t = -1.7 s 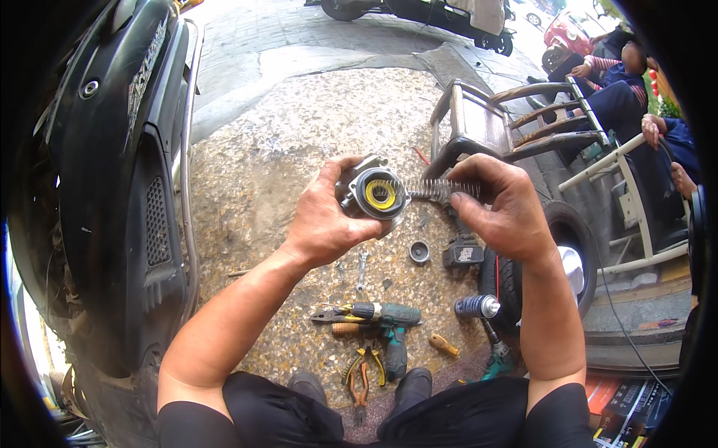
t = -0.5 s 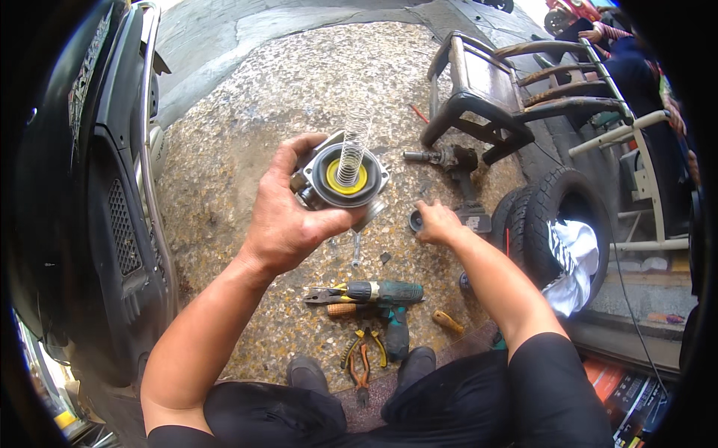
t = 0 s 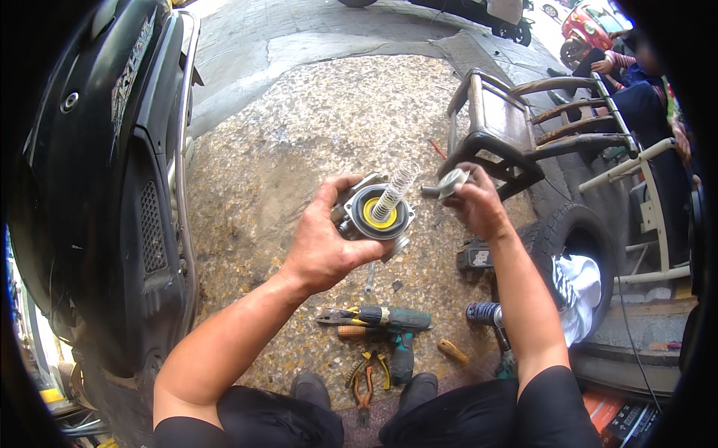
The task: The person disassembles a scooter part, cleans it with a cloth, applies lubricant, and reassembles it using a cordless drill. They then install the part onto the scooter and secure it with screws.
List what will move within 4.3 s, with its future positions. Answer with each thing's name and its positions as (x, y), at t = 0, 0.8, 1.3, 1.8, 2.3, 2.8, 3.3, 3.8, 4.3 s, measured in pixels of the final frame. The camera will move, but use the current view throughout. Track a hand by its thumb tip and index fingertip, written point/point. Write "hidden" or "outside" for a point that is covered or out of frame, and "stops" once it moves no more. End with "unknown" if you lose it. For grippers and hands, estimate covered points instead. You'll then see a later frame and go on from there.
metal carburetor body with hose: (375, 213) (412, 231) (415, 226) (407, 227) (404, 224) (397, 220) (393, 227) (398, 241) (399, 248)
long coil spring: (392, 196) (439, 215) (433, 221) hidden hidden hidden hidden hidden hidden
round silver carburetor cap: (452, 183) (499, 164) (471, 185) (437, 217) (427, 220) (416, 222) (411, 229) (417, 250) (415, 260)
left hand: (391, 244)/(364, 183) (425, 269)/(395, 198) (427, 265)/(399, 195) (429, 261)/(398, 191) (426, 258)/(395, 186) (421, 256)/(394, 185) (421, 264)/(387, 190) (414, 277)/(396, 203) (414, 292)/(400, 210)
right hand: (456, 186)/(453, 167) (528, 163)/(489, 144) (494, 194)/(458, 156) (433, 247)/(437, 177) (428, 253)/(428, 184) (414, 264)/(418, 197) (426, 258)/(413, 206) (434, 278)/(421, 226) (428, 292)/(424, 238)

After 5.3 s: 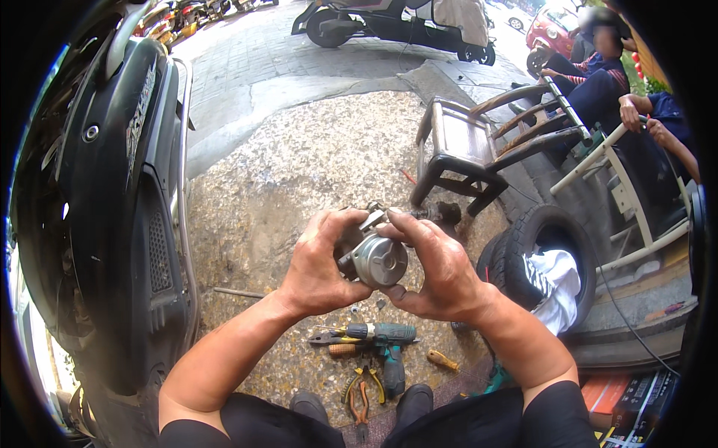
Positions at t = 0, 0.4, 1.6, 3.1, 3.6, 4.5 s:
metal carburetor body with hose: (368, 251) (361, 250) (352, 237) (338, 229) (317, 227) (286, 299)
round silver carburetor cap: (380, 261) (375, 259) (357, 248) (346, 237) (323, 233) (294, 307)
left hand: (372, 281)/(363, 219) (363, 282)/(359, 213) (355, 251)/(339, 204) (349, 233)/(315, 188) (320, 228)/(305, 204) (295, 304)/(272, 279)
right hand: (390, 284)/(394, 214) (388, 287)/(384, 221) (367, 283)/(374, 216) (369, 235)/(360, 227) (351, 221)/(348, 215) (339, 294)/(340, 292)

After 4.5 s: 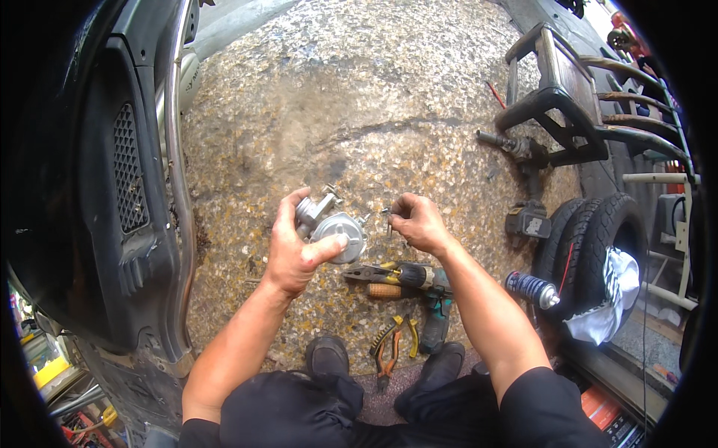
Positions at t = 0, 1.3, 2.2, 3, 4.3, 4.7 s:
metal carburetor body with hose: (328, 226) (340, 230) (334, 224) (343, 231) (353, 252) (350, 255)
round silver carburetor cap: (339, 239) (346, 235) (342, 232) (352, 238) (359, 259) (355, 264)
teal cordless drill: (432, 287) (439, 287) (564, 293) (527, 303) (470, 309) (462, 307)
left hand: (343, 238)/(309, 192) (347, 238)/(321, 195) (344, 233)/(311, 187) (355, 239)/(322, 192) (363, 265)/(336, 214) (360, 268)/(337, 221)
right hand: (392, 219)/(393, 215) (443, 312)/(460, 311) (540, 337)/(546, 301) (509, 349)/(511, 319) (466, 345)/(469, 324) (461, 340)/(467, 326)

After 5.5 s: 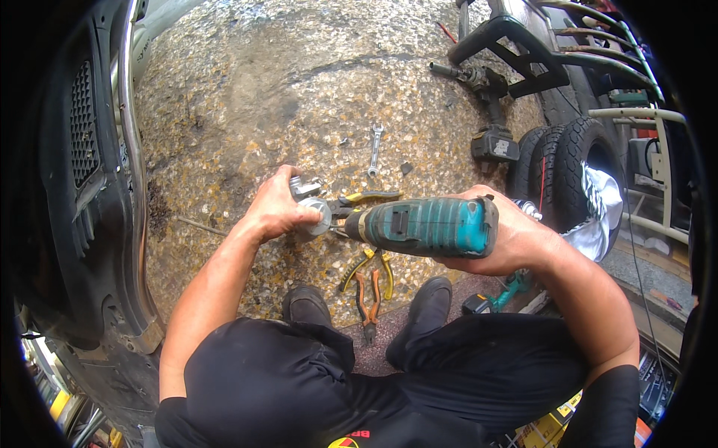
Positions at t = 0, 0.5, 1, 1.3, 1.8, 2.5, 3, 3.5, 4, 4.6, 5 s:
round silver carburetor cap: (314, 216) (315, 222) (316, 231) (316, 229) (320, 219) (318, 195) (309, 179) stops
teal cordless drill: (429, 227) (428, 240) (426, 274) (436, 271) (443, 143) (446, 143) (442, 154) (450, 148) (450, 142) (411, 124) (397, 106)
small screw: (343, 141) (343, 141) (343, 141) (343, 141) (343, 142) (335, 141) (310, 158) (303, 156) (306, 157) (304, 166) (301, 171)
left hand: (318, 219)/(296, 175) (318, 226)/(298, 182) (320, 236)/(304, 187) (319, 234)/(305, 187) (323, 224)/(302, 181) (328, 201)/(302, 170) (318, 177)/(303, 153) (304, 162)/(302, 158) (303, 164)/(303, 156) (291, 173)/(305, 166) (293, 174)/(302, 162)
right hand: (442, 258)/(448, 241) (451, 263)/(441, 233) (451, 257)/(444, 240) (462, 249)/(440, 229) (442, 175)/(434, 150) (444, 178)/(438, 158) (446, 197)/(436, 172) (451, 194)/(441, 168) (451, 186)/(440, 161) (420, 168)/(402, 142) (413, 143)/(397, 127)

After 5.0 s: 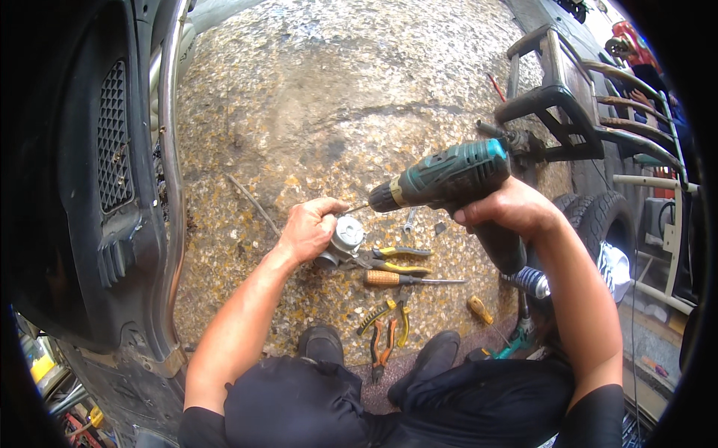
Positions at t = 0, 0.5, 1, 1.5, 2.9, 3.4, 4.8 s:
metal carburetor body with hose: (341, 243) (343, 239) (348, 239) (350, 243) (348, 246) (347, 247) (359, 275)
round silver carburetor cap: (348, 233) (348, 230) (350, 232) (352, 237) (351, 240) (350, 242) (364, 276)
teal cordless drill: (451, 179) (442, 166) (443, 160) (451, 168) (447, 175) (438, 166) (462, 281)
left hand: (331, 218)/(341, 205) (360, 239)/(329, 216) (362, 241)/(336, 217) (361, 247)/(340, 221) (348, 231)/(344, 220) (348, 236)/(344, 227) (345, 271)/(351, 256)
right hand: (460, 222)/(445, 198) (454, 217)/(432, 189) (456, 207)/(440, 183) (464, 218)/(445, 189) (451, 224)/(434, 191) (450, 217)/(433, 183) (459, 322)/(458, 294)

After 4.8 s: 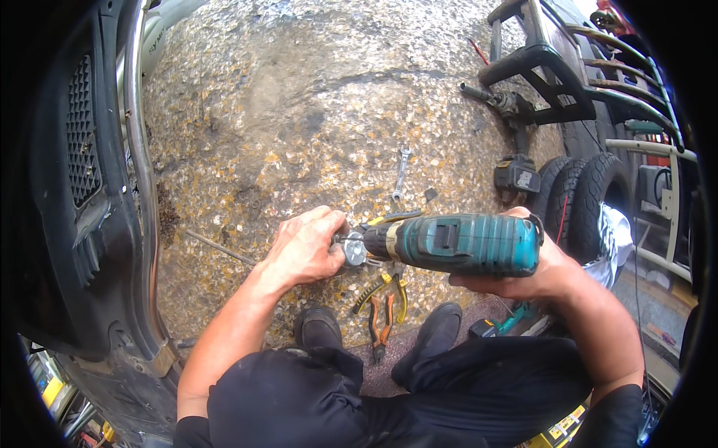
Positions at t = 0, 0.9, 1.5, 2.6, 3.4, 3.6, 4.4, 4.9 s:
teal cordless drill: (460, 244) (464, 254) (464, 260) (475, 231) (474, 233) (473, 235) (470, 234) (471, 221)
left hand: (334, 246)/(338, 230) (337, 248)/(342, 232) (336, 247)/(342, 232) (346, 250)/(348, 234) (348, 244)/(353, 231) (344, 247)/(354, 235) (335, 254)/(340, 235) (349, 256)/(344, 235)
right hand: (460, 290)/(456, 259) (465, 296)/(464, 273) (463, 299)/(460, 274) (468, 276)/(458, 246) (471, 279)/(461, 247) (471, 280)/(460, 248) (466, 278)/(454, 246) (469, 265)/(454, 234)

